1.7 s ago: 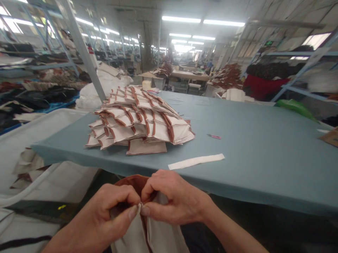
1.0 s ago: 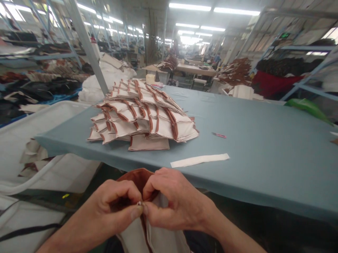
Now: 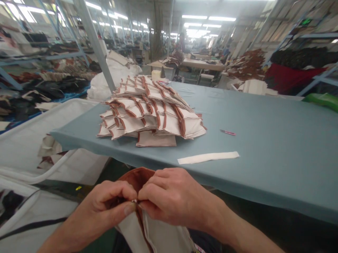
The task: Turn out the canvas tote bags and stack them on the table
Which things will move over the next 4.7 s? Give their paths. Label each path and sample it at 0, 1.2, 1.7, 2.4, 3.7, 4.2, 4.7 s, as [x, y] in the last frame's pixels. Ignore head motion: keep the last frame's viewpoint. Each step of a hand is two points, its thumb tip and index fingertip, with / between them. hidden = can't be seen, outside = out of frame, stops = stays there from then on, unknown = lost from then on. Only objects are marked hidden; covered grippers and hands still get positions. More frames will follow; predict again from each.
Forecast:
cream canvas tote bag with brown trim: [148, 225] [154, 223] [160, 215] [156, 221] [158, 206] [155, 210] [161, 210]
left hand: [133, 201]/[131, 211] [135, 195]/[142, 205] [134, 205]/[142, 203] [142, 198]/[139, 211] unknown
right hand: [138, 198]/[144, 206] [150, 198]/[153, 201] [147, 204]/[153, 205] [151, 197]/[155, 205] [166, 193]/[175, 184] [142, 212]/[158, 201] [147, 207]/[159, 196]

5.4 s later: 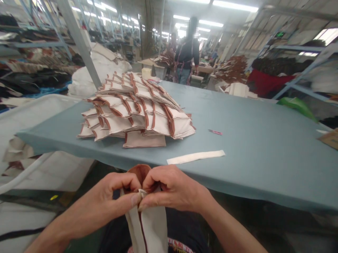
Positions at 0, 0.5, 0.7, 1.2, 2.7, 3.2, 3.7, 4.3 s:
cream canvas tote bag with brown trim: [146, 216] [137, 221] [133, 225] [131, 207] [143, 215] [141, 224] [153, 237] [163, 195]
left hand: [141, 194]/[133, 206] [132, 194]/[128, 209] [129, 196]/[122, 211] [128, 184]/[124, 200] unknown
right hand: [130, 215]/[146, 198] [134, 203]/[144, 202] [136, 198]/[142, 199] [127, 187]/[131, 183] [143, 222]/[147, 216] [151, 210]/[156, 204] [168, 165]/[171, 162] [173, 161]/[173, 164]

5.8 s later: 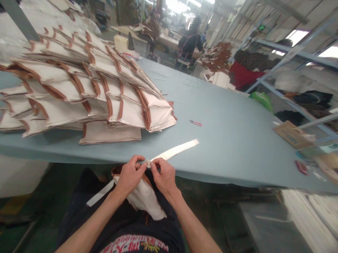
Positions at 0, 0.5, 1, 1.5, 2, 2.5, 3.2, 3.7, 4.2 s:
cream canvas tote bag with brown trim: [142, 194] [143, 198] [141, 197] [141, 197] [141, 197] [141, 197] [126, 218] outside outside
thin white strip: [173, 151] [174, 150] [168, 151] [171, 149] [177, 148] [224, 130] [127, 173] [106, 195] [115, 192]
left hand: [147, 162]/[143, 162] [146, 169]/[145, 164] [146, 168]/[147, 166] [146, 170]/[155, 160] stops
right hand: [153, 163]/[151, 167] [154, 160]/[154, 163] [173, 147]/[173, 154] [179, 143]/[174, 150] [206, 122]/[207, 123] [234, 114]/[231, 116] [135, 152]/[133, 166] [119, 190]/[107, 193] [117, 203]/[108, 206]

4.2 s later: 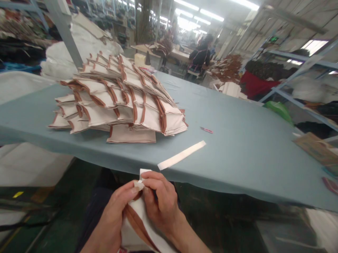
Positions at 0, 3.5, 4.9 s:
cream canvas tote bag with brown trim: [140, 228] [135, 215] hidden
thin white strip: [142, 179] [162, 148] [162, 148]
left hand: [136, 188]/[135, 184] [129, 184]/[138, 182] unknown
right hand: [145, 187]/[140, 187] [162, 189]/[157, 192] unknown

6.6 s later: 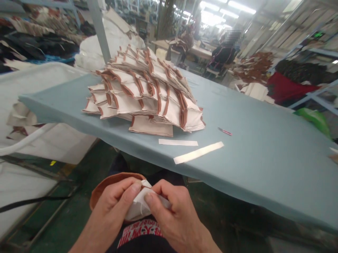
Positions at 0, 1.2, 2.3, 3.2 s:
cream canvas tote bag with brown trim: [129, 198] [132, 196] [139, 207] [130, 200]
thin white strip: [146, 190] [148, 189] [150, 210] [140, 226]
left hand: [142, 181]/[143, 199] [142, 184]/[145, 194] [143, 201]/[145, 213] [135, 198]/[133, 210]
right hand: [145, 190]/[148, 207] [146, 191]/[154, 203] [144, 197]/[155, 201] [128, 211]/[149, 205]

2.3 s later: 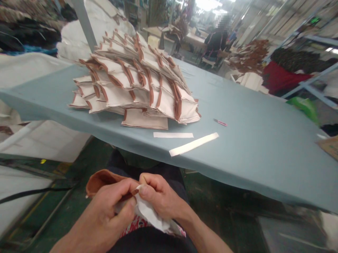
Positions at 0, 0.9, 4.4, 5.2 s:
cream canvas tote bag with brown trim: [132, 200] [121, 194] hidden hidden
thin white strip: [144, 202] [132, 219] hidden hidden
cream canvas tote bag with brown trim: hidden hidden [157, 59] [176, 60]
left hand: [137, 194]/[139, 206] [126, 192]/[125, 204] [106, 118]/[109, 121] [130, 128]/[131, 133]
right hand: [135, 190]/[149, 194] [118, 206]/[142, 198] [158, 133]/[161, 141] [168, 66]/[172, 63]

